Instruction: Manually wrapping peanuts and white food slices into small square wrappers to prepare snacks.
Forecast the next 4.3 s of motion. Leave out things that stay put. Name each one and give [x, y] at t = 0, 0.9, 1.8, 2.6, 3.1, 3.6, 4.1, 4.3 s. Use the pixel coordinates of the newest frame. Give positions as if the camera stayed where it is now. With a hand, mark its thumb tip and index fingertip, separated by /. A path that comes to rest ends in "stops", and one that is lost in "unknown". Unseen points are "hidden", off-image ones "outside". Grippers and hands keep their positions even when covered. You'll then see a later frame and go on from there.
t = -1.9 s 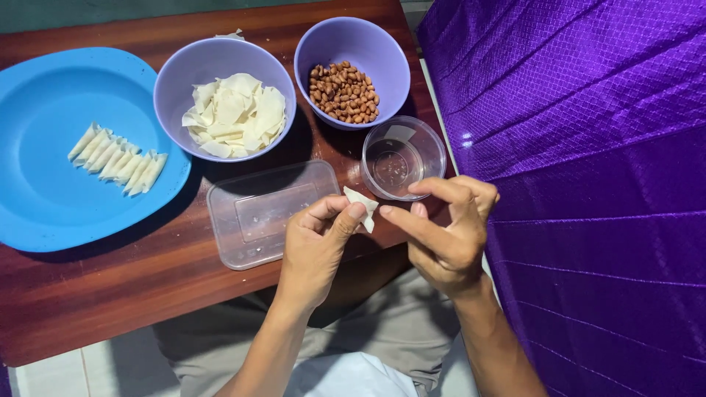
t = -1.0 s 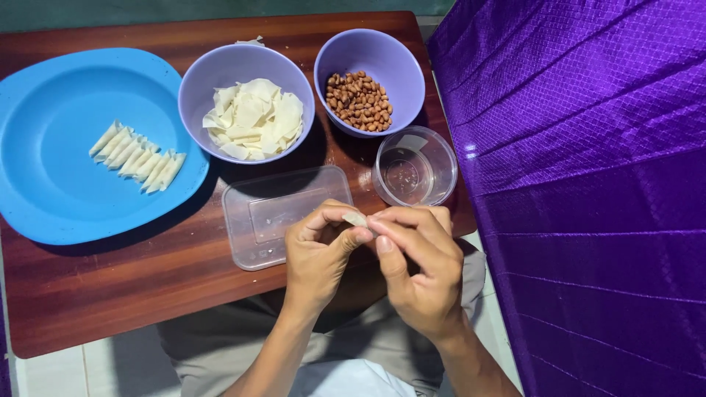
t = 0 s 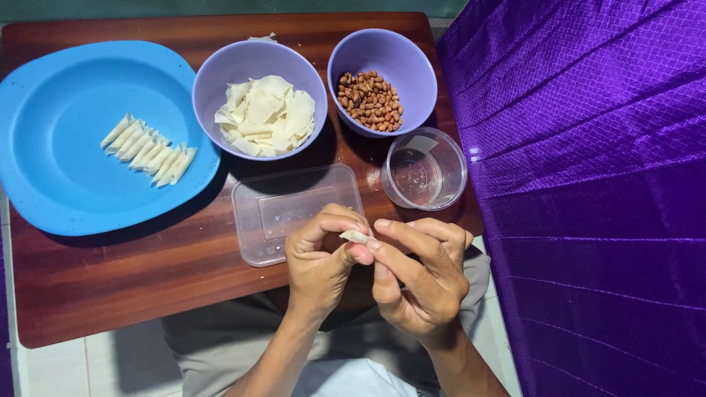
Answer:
small white wrapper roll: [356, 237] [255, 259] [76, 128] [60, 136] stops
left hand: [374, 254]/[360, 236] [271, 276]/[257, 253] [43, 127]/[31, 95] [39, 134]/[24, 102] [145, 46]/[156, 27] [150, 58]/[165, 36] [184, 88]/[179, 56] [214, 111]/[193, 59]
right hand: [372, 261]/[369, 246] [277, 276]/[264, 261] [100, 116]/[108, 115] [113, 87]/[111, 85] [247, 140]/[245, 138] [227, 144]/[237, 133] [215, 86]/[216, 89] [216, 85]/[227, 88]

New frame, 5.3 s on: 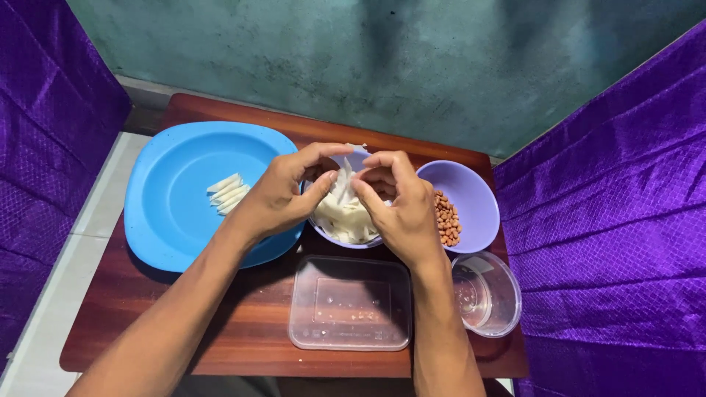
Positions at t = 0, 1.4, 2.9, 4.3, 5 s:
small white wrapper: [345, 180] [373, 218] [343, 289] stops
left hand: [331, 177]/[348, 147] [335, 173]/[345, 158] [403, 238]/[410, 215] [407, 225]/[415, 211] [410, 223]/[416, 211]
right hand: [357, 182]/[367, 165] [387, 221]/[390, 204] [426, 217]/[422, 184] [447, 209]/[441, 202] [438, 212]/[439, 208]

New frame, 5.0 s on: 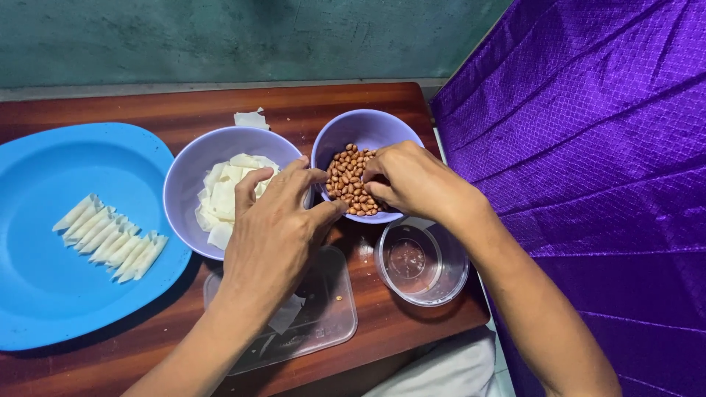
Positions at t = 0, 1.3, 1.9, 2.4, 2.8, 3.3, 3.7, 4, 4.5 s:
small white wrapper: [287, 314] [301, 306] [300, 283] [299, 282] [300, 286] [299, 281] stops
left hand: [335, 224]/[341, 205] [285, 332]/[292, 315] [277, 328]/[278, 321] [279, 331]/[280, 323] [281, 334]/[276, 327] [278, 335]/[274, 318] [276, 336]/[274, 315] [276, 332]/[276, 317] [276, 325]/[277, 317]
right hand: [378, 188]/[378, 182] [311, 347]/[303, 332] [292, 338]/[286, 323] [295, 328]/[286, 326] [291, 341]/[281, 338] [285, 334]/[280, 328] [286, 324]/[283, 319] [285, 321]/[286, 313] [285, 323]/[280, 317]

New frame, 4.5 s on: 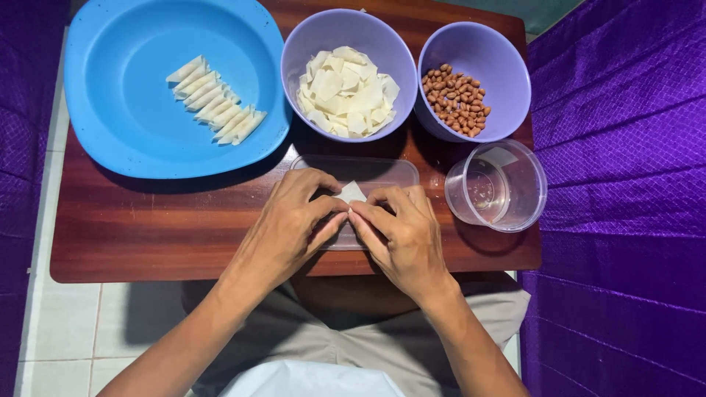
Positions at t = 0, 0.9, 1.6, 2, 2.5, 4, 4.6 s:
small white wrapper: [351, 195] [351, 190] [349, 188] [343, 194] [380, 215] [381, 213] [448, 207]
left hand: [344, 216]/[344, 210] [347, 209]/[347, 203] [344, 204]/[346, 197] [333, 185]/[339, 181] [369, 225]/[384, 197] [388, 229]/[389, 222] [451, 208]/[449, 214]
right hand: [354, 215]/[349, 209] [355, 207]/[353, 202] [352, 202]/[352, 199] [351, 198]/[353, 197] [380, 210]/[358, 220] [393, 226]/[391, 220] [508, 202]/[488, 207]

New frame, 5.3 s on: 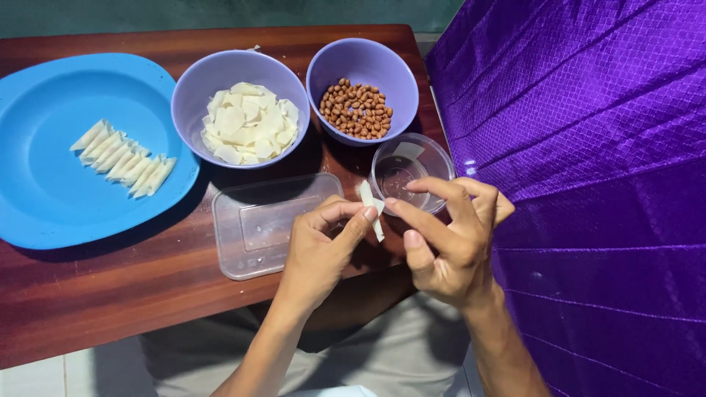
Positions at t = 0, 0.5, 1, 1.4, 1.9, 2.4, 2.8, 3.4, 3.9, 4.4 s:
small white wrapper: [373, 210] [375, 216] [372, 221] [367, 219] [363, 223] [358, 226] [350, 228] [350, 237] [287, 224] [40, 130]
left hand: [372, 209]/[374, 212] [380, 220]/[383, 222] [377, 226]/[381, 225] [368, 232]/[371, 229] [369, 238]/[363, 235] [363, 240]/[358, 239] [363, 250]/[351, 239] [354, 274]/[340, 236] [246, 270]/[234, 231] outside
right hand: [404, 233]/[386, 206] [401, 245]/[385, 211] [393, 239]/[375, 205] [396, 240]/[374, 215] [379, 257]/[366, 229] [388, 248]/[371, 210] [370, 257]/[356, 236] [362, 251]/[356, 240] [293, 235]/[293, 224] [59, 128]/[59, 122]

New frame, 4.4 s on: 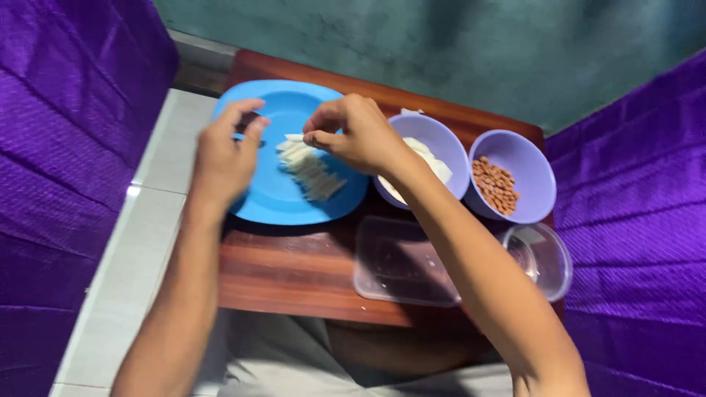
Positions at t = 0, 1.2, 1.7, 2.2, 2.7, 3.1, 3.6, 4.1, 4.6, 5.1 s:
small white wrapper: [298, 138] [294, 141] [286, 138] [278, 136] stops
left hand: [258, 123]/[263, 104] [269, 136]/[278, 107] [326, 174]/[337, 147] [468, 326]/[489, 309] [482, 317]/[491, 306] [479, 319]/[488, 305] [478, 323]/[494, 313] outside/[502, 338] outside/[465, 303] [458, 254]/[459, 217]
right hand: [311, 141]/[310, 136] [304, 124]/[303, 134] [420, 216]/[417, 216] [484, 326]/[485, 316] [507, 320]/[504, 315] [502, 320]/[500, 315] [502, 333]/[486, 326] outside/[497, 345] outside/[475, 345] [490, 304]/[500, 268]

